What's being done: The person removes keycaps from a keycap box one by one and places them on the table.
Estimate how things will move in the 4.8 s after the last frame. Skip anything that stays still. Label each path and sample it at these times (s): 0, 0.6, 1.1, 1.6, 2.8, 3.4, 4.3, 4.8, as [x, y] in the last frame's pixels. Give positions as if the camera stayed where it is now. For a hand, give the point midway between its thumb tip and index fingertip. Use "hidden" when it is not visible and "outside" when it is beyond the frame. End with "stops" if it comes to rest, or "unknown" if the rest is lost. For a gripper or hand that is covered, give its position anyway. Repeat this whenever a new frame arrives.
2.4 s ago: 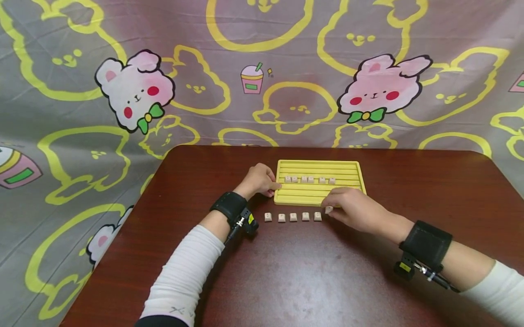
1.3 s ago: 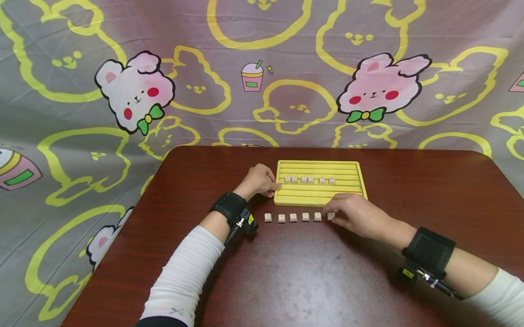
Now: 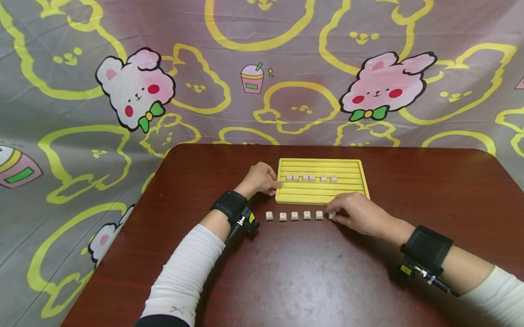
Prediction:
right hand: [314, 215] [313, 214] [313, 214] [313, 213] [328, 203] [326, 184] [320, 178] [318, 179]

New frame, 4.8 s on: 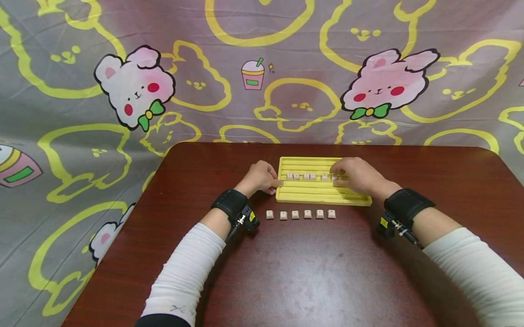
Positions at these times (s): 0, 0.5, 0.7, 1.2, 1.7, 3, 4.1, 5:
small beige keycap: [335, 178] [335, 178] [335, 178] [334, 177] [334, 177] [335, 179] [336, 188] [338, 198]
right hand: [318, 178] [317, 178] [317, 178] [318, 179] [318, 178] [320, 181] [321, 190] [322, 200]

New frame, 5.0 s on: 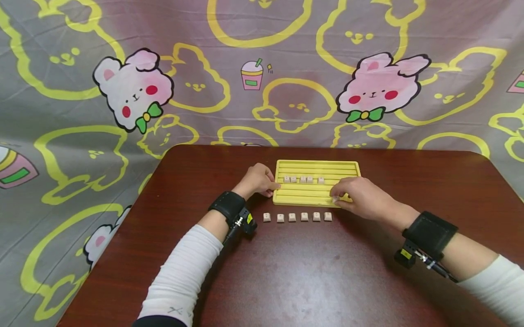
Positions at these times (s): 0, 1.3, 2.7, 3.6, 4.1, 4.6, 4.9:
small beige keycap: [335, 199] [340, 212] [340, 217] stops
right hand: [320, 201] [324, 213] stops

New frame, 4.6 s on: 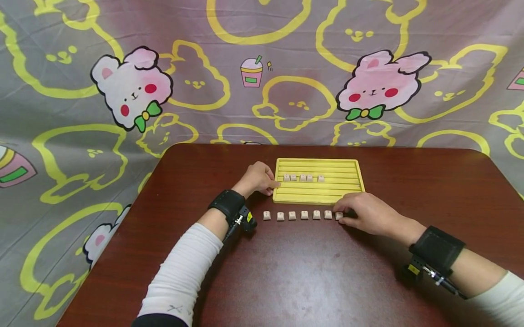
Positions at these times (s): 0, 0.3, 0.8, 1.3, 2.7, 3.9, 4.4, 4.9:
right hand: [322, 215] [323, 214] [321, 201] [316, 189] [304, 180] stops

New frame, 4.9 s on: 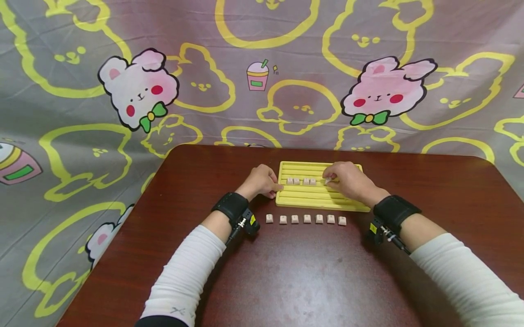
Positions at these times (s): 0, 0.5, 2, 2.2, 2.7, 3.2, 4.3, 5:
small beige keycap: [327, 181] [330, 181] [340, 193] [342, 195] [347, 201] [351, 208] [356, 216] [356, 221]
right hand: [310, 181] [314, 182] [323, 194] [325, 197] [330, 201] [334, 207] [338, 217] [337, 220]

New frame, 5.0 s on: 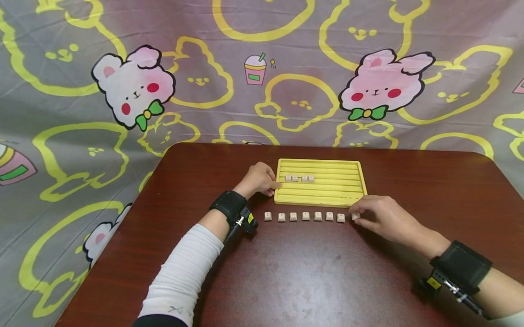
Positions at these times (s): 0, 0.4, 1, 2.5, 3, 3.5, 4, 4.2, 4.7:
right hand: [337, 216] [336, 218] [336, 218] [336, 216] [336, 212] [326, 198] [313, 187] [309, 184] [303, 178]

